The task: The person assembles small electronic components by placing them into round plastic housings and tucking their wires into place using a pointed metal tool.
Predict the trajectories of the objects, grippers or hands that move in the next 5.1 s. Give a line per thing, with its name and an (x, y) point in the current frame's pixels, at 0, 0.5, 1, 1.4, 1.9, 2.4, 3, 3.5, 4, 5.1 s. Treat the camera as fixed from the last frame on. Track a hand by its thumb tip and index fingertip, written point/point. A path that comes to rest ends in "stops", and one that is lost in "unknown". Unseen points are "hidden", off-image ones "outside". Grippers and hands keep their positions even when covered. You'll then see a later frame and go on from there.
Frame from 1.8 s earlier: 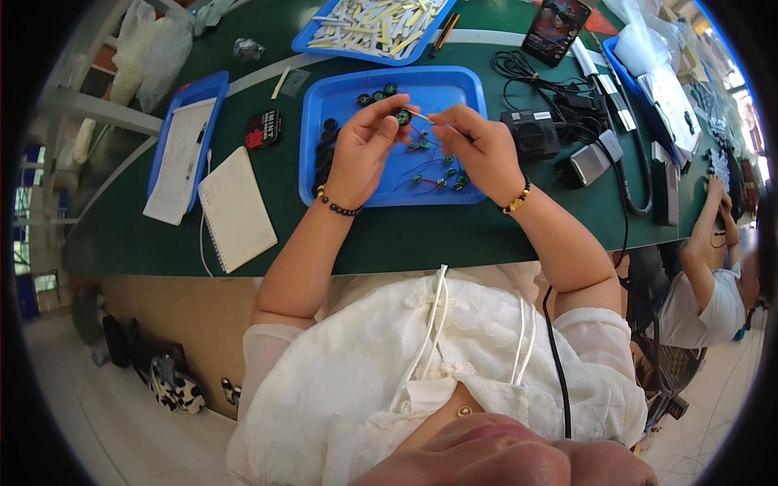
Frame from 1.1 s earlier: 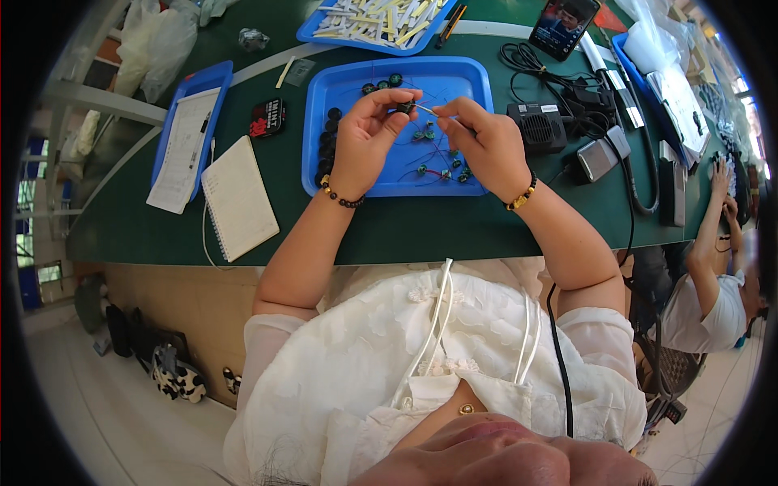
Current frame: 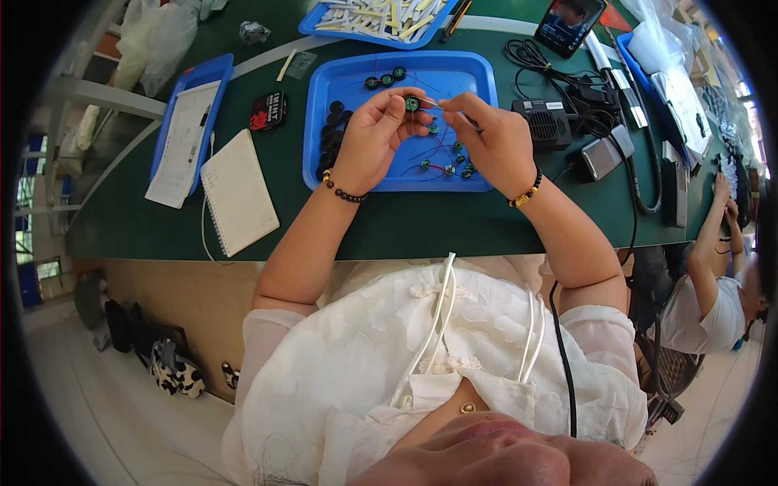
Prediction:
metal tweezers: (447, 109) (437, 107) (430, 115) (432, 112) (440, 101) (440, 104) (438, 103) (439, 104) (445, 107) (470, 113)
round black housing with green circuit board: (411, 104) (414, 104) (411, 111) (412, 105) (334, 78) hidden hidden hidden hidden hidden
round black housing with green circuit board: (372, 83) (372, 83) (372, 83) (372, 83) (372, 83) (372, 83) (360, 62) (348, 43) (376, 86) (428, 128)
left hand: (397, 94)/(422, 93) (407, 102)/(424, 92) (408, 109)/(418, 105) (414, 108)/(420, 97) (346, 79)/(340, 67) (339, 95)/(324, 98) (381, 86)/(380, 67) (361, 49)/(329, 14) (381, 86)/(299, 52) (439, 135)/(386, 65)
right hand: (452, 116)/(447, 108) (456, 122)/(445, 109) (455, 131)/(444, 119) (458, 126)/(448, 118) (460, 113)/(453, 107) (462, 113)/(449, 104) (451, 115)/(450, 107) (449, 114)/(450, 107) (446, 115)/(446, 108) (433, 129)/(435, 122)

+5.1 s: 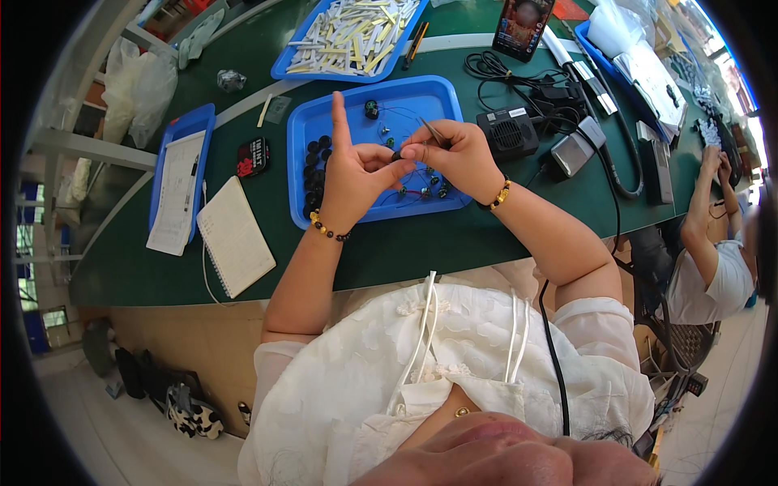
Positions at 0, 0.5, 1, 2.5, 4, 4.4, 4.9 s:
metal tweezers: (436, 135) (441, 103) (409, 126) (415, 146) (407, 144) stops
round black housing with green circuit board: (397, 157) (376, 133) (364, 127) (371, 133) stops
left hand: (409, 161)/(352, 102) (368, 132)/(375, 123) (355, 127)/(364, 106) (374, 142)/(372, 116) (377, 141)/(379, 120) (357, 132)/(372, 116) (359, 131)/(378, 122)
right hand: (404, 157)/(405, 149) (440, 106)/(427, 112) (411, 134)/(397, 130) (411, 155)/(403, 139) (410, 153)/(401, 143) (410, 153)/(400, 148) (411, 149)/(401, 135)

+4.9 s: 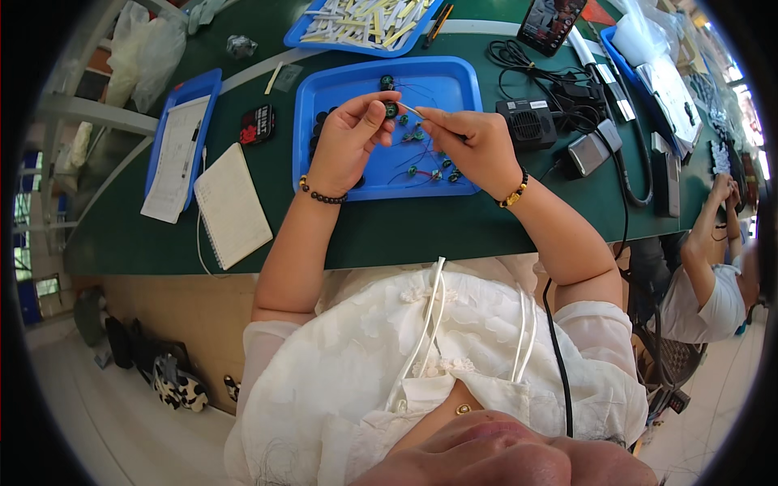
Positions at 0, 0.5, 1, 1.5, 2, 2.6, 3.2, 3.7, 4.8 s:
metal tweezers: (425, 118) (426, 120) (422, 119) (415, 123) (417, 140) (437, 107) (421, 120) (421, 128) (438, 112)
round black housing with green circuit board: (390, 109) (392, 110) (398, 114) (396, 117) (394, 114) (390, 111) (397, 118) (398, 126) (405, 125)
left hand: (376, 104)/(396, 97) (377, 101)/(399, 95) (391, 108)/(406, 101) (392, 114)/(401, 113) (391, 135)/(408, 132) (381, 100)/(397, 97) (389, 106)/(403, 105) (396, 119)/(408, 118) (397, 116)/(409, 116)
right hand: (428, 128)/(419, 113) (434, 129)/(421, 115) (434, 131)/(422, 117) (431, 135)/(419, 125) (431, 146)/(422, 143) (440, 115)/(430, 105) (433, 130)/(424, 120) (437, 135)/(426, 129) (425, 128)/(431, 122)

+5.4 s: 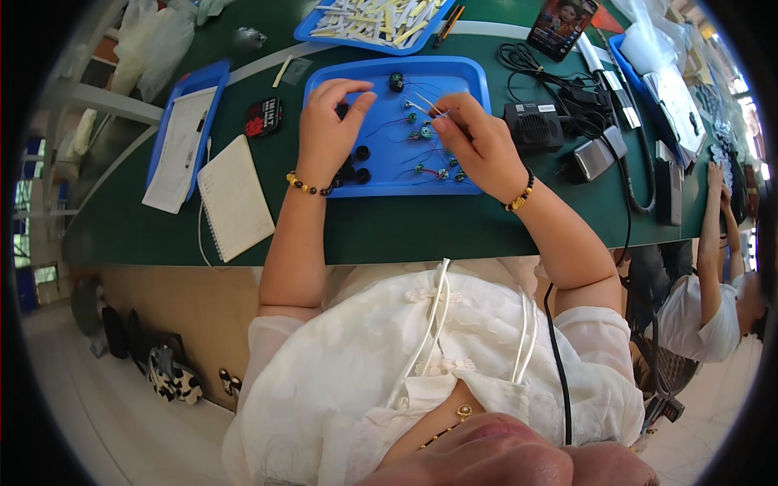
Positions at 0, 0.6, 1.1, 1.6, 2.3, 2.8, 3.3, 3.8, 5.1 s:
metal tweezers: (438, 111) (428, 147) (430, 150) (425, 152) (424, 157) (422, 154) (423, 151) (423, 165) (434, 158)
left hand: (373, 98)/(368, 87) (411, 148)/(418, 129) (415, 155)/(422, 139) (415, 145)/(417, 138) (419, 149)/(414, 136) (407, 138)/(404, 116) (405, 128)/(396, 115) (388, 136)/(405, 147) (410, 153)/(417, 147)
right hand: (434, 125)/(436, 111) (421, 161)/(404, 145) (425, 164)/(415, 138) (422, 166)/(408, 157) (431, 151)/(416, 175) (433, 147)/(421, 173) (432, 146)/(420, 172) (431, 156)/(427, 186) (429, 163)/(425, 167)

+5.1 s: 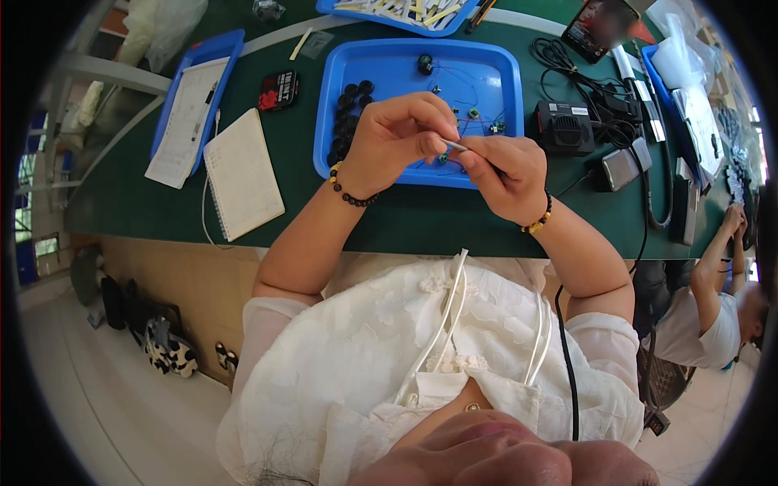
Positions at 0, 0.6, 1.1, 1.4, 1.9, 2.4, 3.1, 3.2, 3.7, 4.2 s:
metal tweezers: (467, 151) (464, 140) (469, 105) (468, 96) (463, 106) (462, 107) (458, 110) (458, 109) (462, 107) (469, 110)
round black housing with green circuit board: (424, 67) (424, 67) (424, 67) (428, 67) (429, 71) (436, 71) (446, 70) (443, 72) (406, 69) (429, 88)
left hand: (442, 143)/(450, 137) (439, 138)/(436, 120) (392, 68)/(383, 63) (435, 79)/(427, 56) (417, 71)/(414, 60) (433, 71)/(424, 64) (448, 81)/(439, 71) (446, 78)/(438, 64) (393, 65)/(407, 53) (418, 92)/(434, 70)
right hand: (460, 155)/(455, 158) (459, 147)/(459, 137) (467, 119)/(455, 120) (467, 107)/(456, 105) (456, 112)/(449, 109) (457, 111)/(448, 111) (454, 117)/(448, 117) (455, 115)/(447, 115) (458, 115)/(450, 111) (469, 117)/(463, 102)

